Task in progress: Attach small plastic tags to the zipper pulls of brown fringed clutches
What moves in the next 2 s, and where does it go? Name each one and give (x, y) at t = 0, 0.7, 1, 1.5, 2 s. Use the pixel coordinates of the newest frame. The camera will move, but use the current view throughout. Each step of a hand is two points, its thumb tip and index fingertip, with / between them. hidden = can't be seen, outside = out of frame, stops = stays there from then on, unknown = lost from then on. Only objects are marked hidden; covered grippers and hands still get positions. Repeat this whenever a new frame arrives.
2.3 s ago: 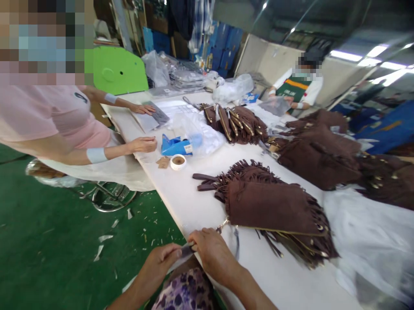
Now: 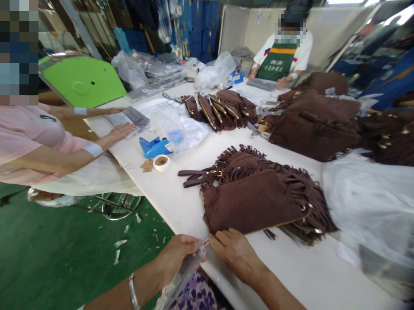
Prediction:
narrow clear plastic sleeve: (183, 276) (199, 264) (192, 272) (189, 278) (193, 276)
left hand: (204, 242)/(205, 253) (217, 236)/(215, 244) (216, 232)/(214, 242) (216, 232)/(216, 244) (213, 240)/(215, 251)
right hand: (215, 245)/(213, 247) (224, 248)/(217, 242) (220, 243)/(218, 247) stops

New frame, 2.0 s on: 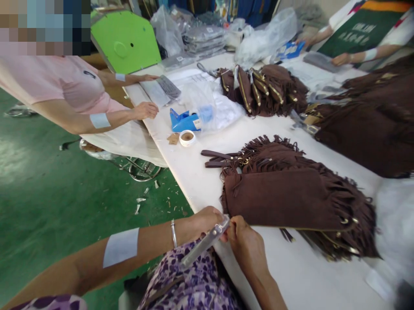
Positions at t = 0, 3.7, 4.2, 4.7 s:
right hand: (232, 224)/(233, 227) outside outside outside

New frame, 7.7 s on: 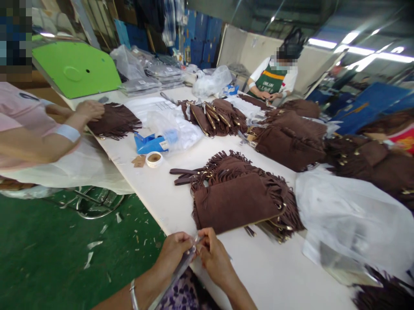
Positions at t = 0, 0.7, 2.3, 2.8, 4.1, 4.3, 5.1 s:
narrow clear plastic sleeve: (176, 274) (177, 272) (175, 290) (160, 289) (161, 291) (161, 292) (159, 301)
right hand: (201, 244)/(200, 238) (199, 250)/(196, 235) (195, 259)/(195, 244) (200, 255)/(198, 249) (204, 263)/(200, 265) (206, 261)/(200, 264) (204, 266)/(203, 268)

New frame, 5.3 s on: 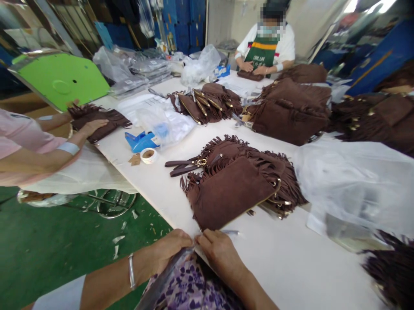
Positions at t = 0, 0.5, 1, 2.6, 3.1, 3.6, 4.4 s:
brown fringed clutch: (230, 193) (226, 193) (225, 202) (227, 199) stops
narrow clear plastic sleeve: (163, 279) (174, 283) (165, 292) (166, 281) (167, 276) (168, 276) (186, 245)
left hand: (194, 249)/(191, 252) (191, 240)/(196, 252) (192, 249)/(195, 252) (201, 228)/(204, 241) (202, 228)/(205, 241) (193, 231)/(196, 243) (189, 251)/(190, 241)
right hand: (200, 248)/(199, 246) (209, 253)/(203, 241) outside outside unknown

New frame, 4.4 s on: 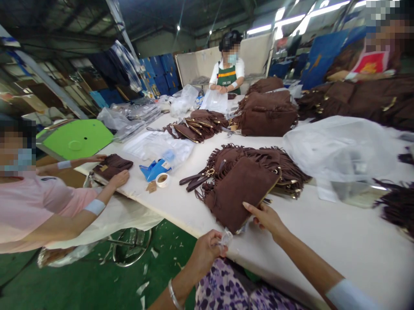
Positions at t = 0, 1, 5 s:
brown fringed clutch: (241, 192) (214, 174) hidden
narrow clear plastic sleeve: (222, 244) (181, 252) hidden
left hand: (227, 247)/(224, 241) (191, 228)/(195, 229) unknown
right hand: (246, 204)/(250, 207) (215, 184)/(220, 185) (323, 161)/(317, 156)

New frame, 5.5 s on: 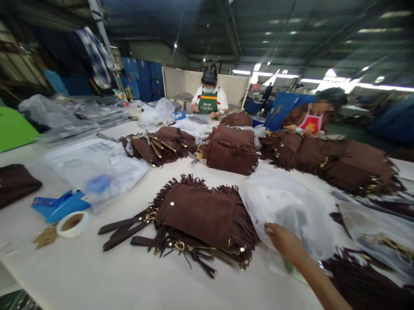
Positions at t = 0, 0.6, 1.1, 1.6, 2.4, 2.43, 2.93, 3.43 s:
brown fringed clutch: (199, 215) (202, 215) (201, 218) (201, 241) (206, 203) (207, 199) (209, 208) (182, 258)
stack of brown fringed clutches: (199, 234) (199, 234) (199, 234) (199, 234) (199, 234) (199, 234) (202, 234) outside
right hand: (272, 232)/(267, 229) (224, 223)/(223, 215) (234, 228)/(236, 217) (236, 243)/(243, 237) (245, 216)/(249, 211) (245, 213)/(249, 210) (226, 214)/(237, 222) (207, 263)/(221, 254)

